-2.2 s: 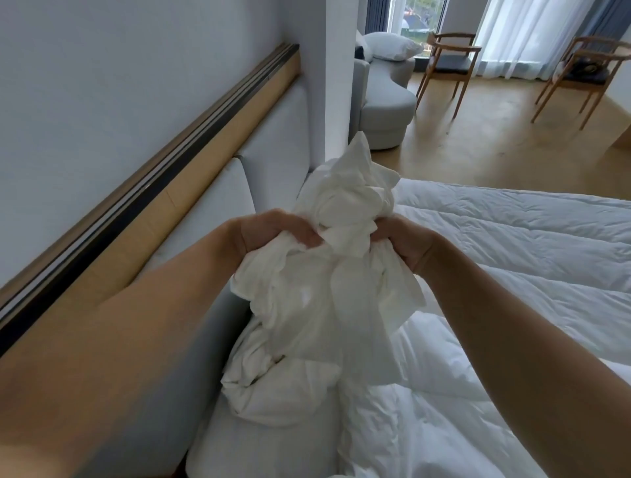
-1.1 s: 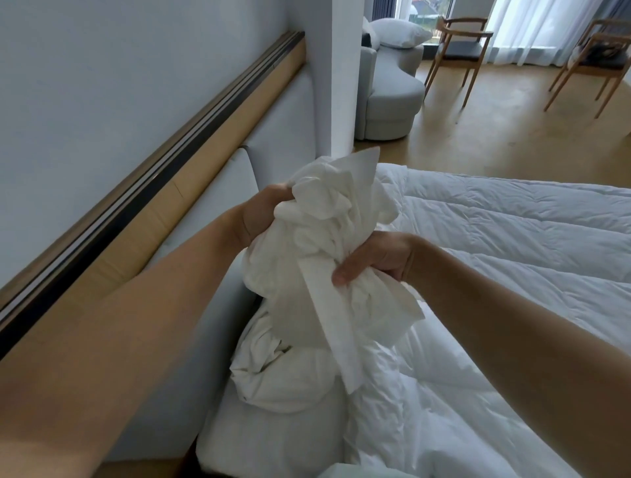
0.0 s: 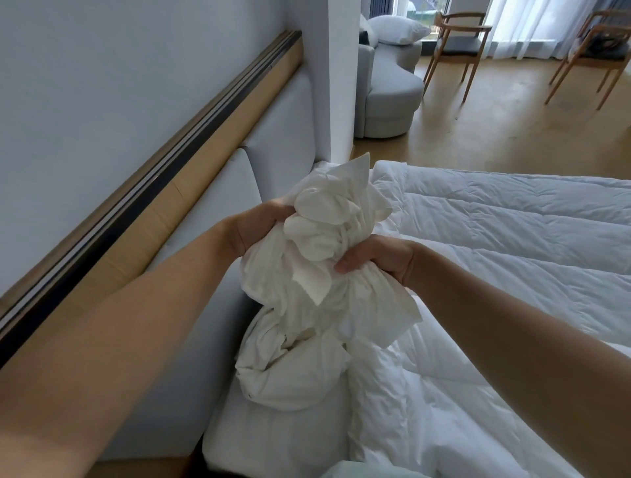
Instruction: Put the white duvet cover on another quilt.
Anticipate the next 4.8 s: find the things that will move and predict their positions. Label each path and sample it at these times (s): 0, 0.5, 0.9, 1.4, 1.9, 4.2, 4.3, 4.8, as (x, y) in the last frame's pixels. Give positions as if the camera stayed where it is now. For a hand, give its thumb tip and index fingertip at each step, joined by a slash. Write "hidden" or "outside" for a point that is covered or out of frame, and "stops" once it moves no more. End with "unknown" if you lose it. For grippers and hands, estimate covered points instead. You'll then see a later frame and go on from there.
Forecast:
white duvet cover: (315, 286) (323, 289) (322, 288) (327, 286) (327, 291) (311, 361) (314, 373) (335, 396)
left hand: (307, 213)/(323, 219) (313, 278)/(334, 259) (305, 193)/(328, 235) (339, 263)/(346, 218) (313, 226)/(299, 218) (276, 345)/(284, 356) (278, 373)/(289, 385) (303, 432)/(306, 433)
right hand: (337, 278)/(311, 263) (355, 255)/(329, 246) (352, 256)/(330, 246) (350, 233)/(338, 230) (337, 239)/(333, 234) (323, 418)/(323, 392) (331, 450)/(324, 423) outside/(332, 444)

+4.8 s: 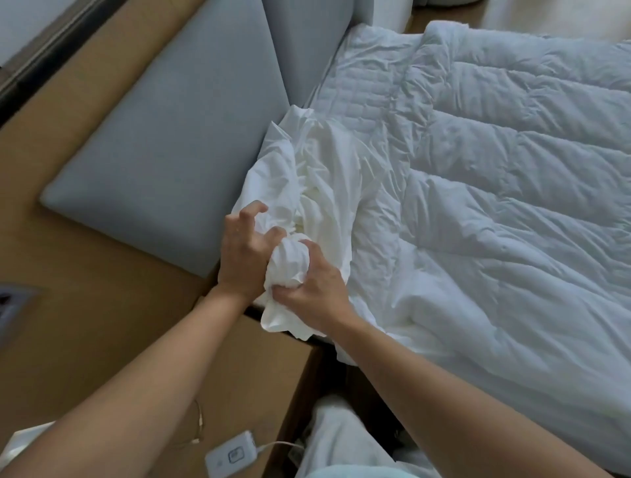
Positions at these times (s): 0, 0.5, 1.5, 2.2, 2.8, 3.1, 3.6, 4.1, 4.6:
white duvet cover: (304, 202) (289, 180) (292, 141) (296, 173) (301, 198) (312, 213) (309, 219) (312, 216) (290, 194)
white padded quilt: (503, 212) (503, 212) (503, 212) (503, 212) (493, 230) (465, 234) (464, 228) (470, 206) (489, 160)
left hand: (275, 232)/(276, 232) (266, 204)/(270, 204) (292, 155)/(290, 168) (277, 189)/(279, 188) (267, 215)/(255, 206) (297, 246)/(289, 235) (302, 261)/(293, 246) (287, 256)/(302, 238) (250, 214)/(247, 207)
right hand: (273, 285)/(295, 238) (242, 230)/(270, 206) (280, 193)/(286, 175) (285, 202)/(282, 201) (363, 342)/(391, 342) (337, 333)/(335, 321) (362, 290)/(366, 286) (363, 320)/(354, 305) (352, 203)/(354, 204)

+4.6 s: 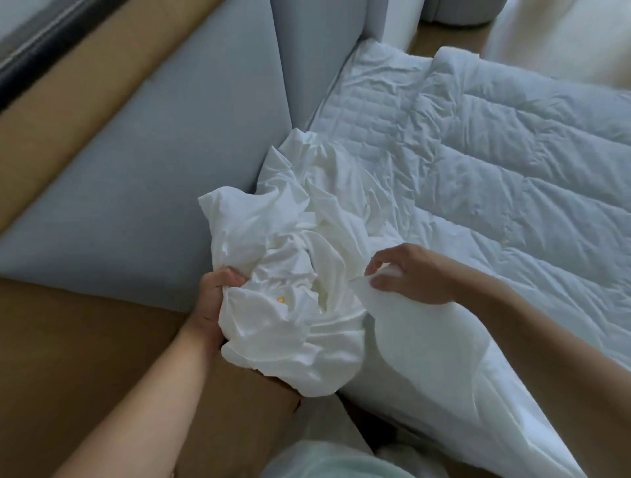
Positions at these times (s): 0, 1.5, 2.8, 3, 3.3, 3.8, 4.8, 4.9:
white duvet cover: (296, 261) (285, 228) (302, 226) (307, 224) (308, 224) (308, 228) (302, 238) (303, 239)
white padded quilt: (513, 232) (520, 255) (547, 257) (546, 256) (560, 259) (561, 263) (559, 253) (566, 253)
left hand: (250, 288)/(245, 270) (270, 265)/(289, 249) (307, 254)/(315, 241) (309, 245)/(314, 238) (316, 245)/(323, 236) (317, 251)/(325, 242) (291, 270)/(304, 254) (282, 272)/(301, 251)
right hand: (368, 281)/(370, 281) (296, 277)/(293, 249) (315, 258)/(322, 257) (340, 243)/(343, 254) (345, 235)/(349, 231) (339, 246)/(340, 260) (385, 263)/(410, 276) (387, 235)/(409, 252)

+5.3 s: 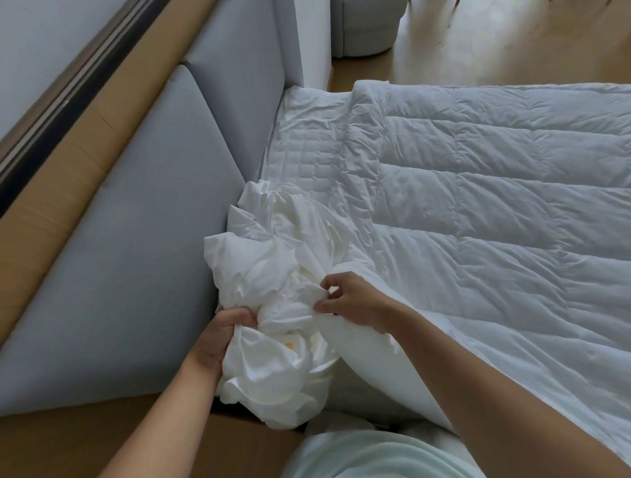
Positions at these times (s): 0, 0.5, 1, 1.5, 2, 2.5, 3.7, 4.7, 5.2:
white duvet cover: (279, 291) (288, 289) (285, 283) (288, 276) (298, 274) (299, 271) (301, 274) (299, 279) (295, 272)
white padded quilt: (488, 251) (493, 244) (480, 241) (479, 239) (499, 243) (498, 247) (501, 249) (490, 247) (490, 247)
left hand: (262, 320)/(261, 314) (269, 314)/(283, 297) (277, 322)/(296, 303) (294, 311)/(306, 293) (309, 292)/(311, 280) (329, 299)/(332, 289) (305, 311)/(313, 294) (302, 322)/(317, 306) (323, 299)/(318, 283)
right hand: (314, 306)/(318, 304) (378, 340)/(387, 324) (332, 268)/(343, 280) (319, 288)/(325, 294) (352, 274)/(361, 289) (319, 281)/(334, 285) (329, 292)/(334, 298) (330, 287)/(330, 291) (328, 297)/(314, 294)

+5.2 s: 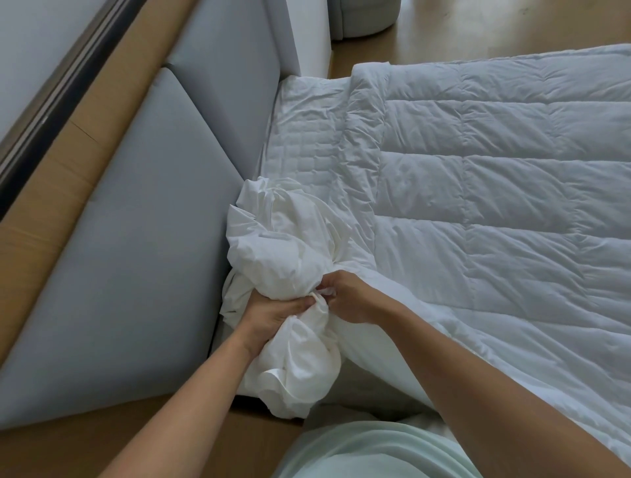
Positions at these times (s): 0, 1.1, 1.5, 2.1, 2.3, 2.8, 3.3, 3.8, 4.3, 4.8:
white duvet cover: (284, 276) (291, 269) (298, 285) (292, 272) (291, 269) (299, 277) (311, 289) (352, 316) stops
white padded quilt: (488, 241) (486, 238) (486, 239) (494, 249) (503, 255) (520, 267) (537, 279) (563, 268) (552, 267) (552, 267)
left hand: (313, 303)/(309, 286) (324, 282)/(321, 276) (302, 269)/(324, 276) (335, 264)/(336, 273) (334, 256)/(339, 272) (315, 316)/(334, 302) (359, 315)/(353, 311) (305, 302)/(308, 331) (314, 332)/(329, 331) (280, 322)/(285, 340)
right hand: (320, 299)/(306, 297) (325, 291)/(318, 291) (330, 292)/(316, 287) (337, 284)/(327, 282) (314, 322)/(342, 261) (345, 328)/(343, 294) (381, 351)/(364, 323) (460, 337)/(453, 337) (379, 401)/(380, 379) (474, 387)/(462, 367)

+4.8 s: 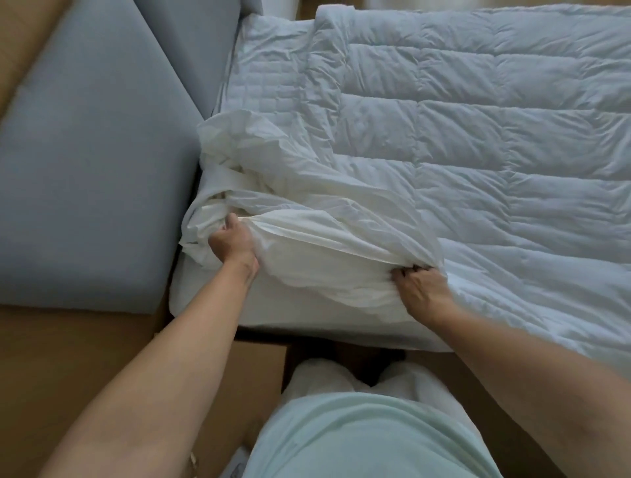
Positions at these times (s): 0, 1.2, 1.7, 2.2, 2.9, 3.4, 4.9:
white duvet cover: (301, 222) (309, 253) (310, 257) (346, 258) (382, 268) (403, 269) (469, 285)
white padded quilt: (473, 177) (470, 216) (462, 236) (511, 221) (562, 257) (558, 244) (624, 256)
left hand: (233, 222)/(237, 233) (301, 292)/(277, 312) (291, 303)/(297, 312) (310, 299)/(307, 306) (346, 308)/(340, 309) (373, 317)/(363, 324) (476, 332)/(466, 324)
right hand: (408, 281)/(400, 269) (385, 313)/(407, 303) (407, 321)/(410, 320) (526, 318)/(531, 324) (512, 323)/(505, 337) (566, 319)/(572, 340) (593, 335)/(596, 338)

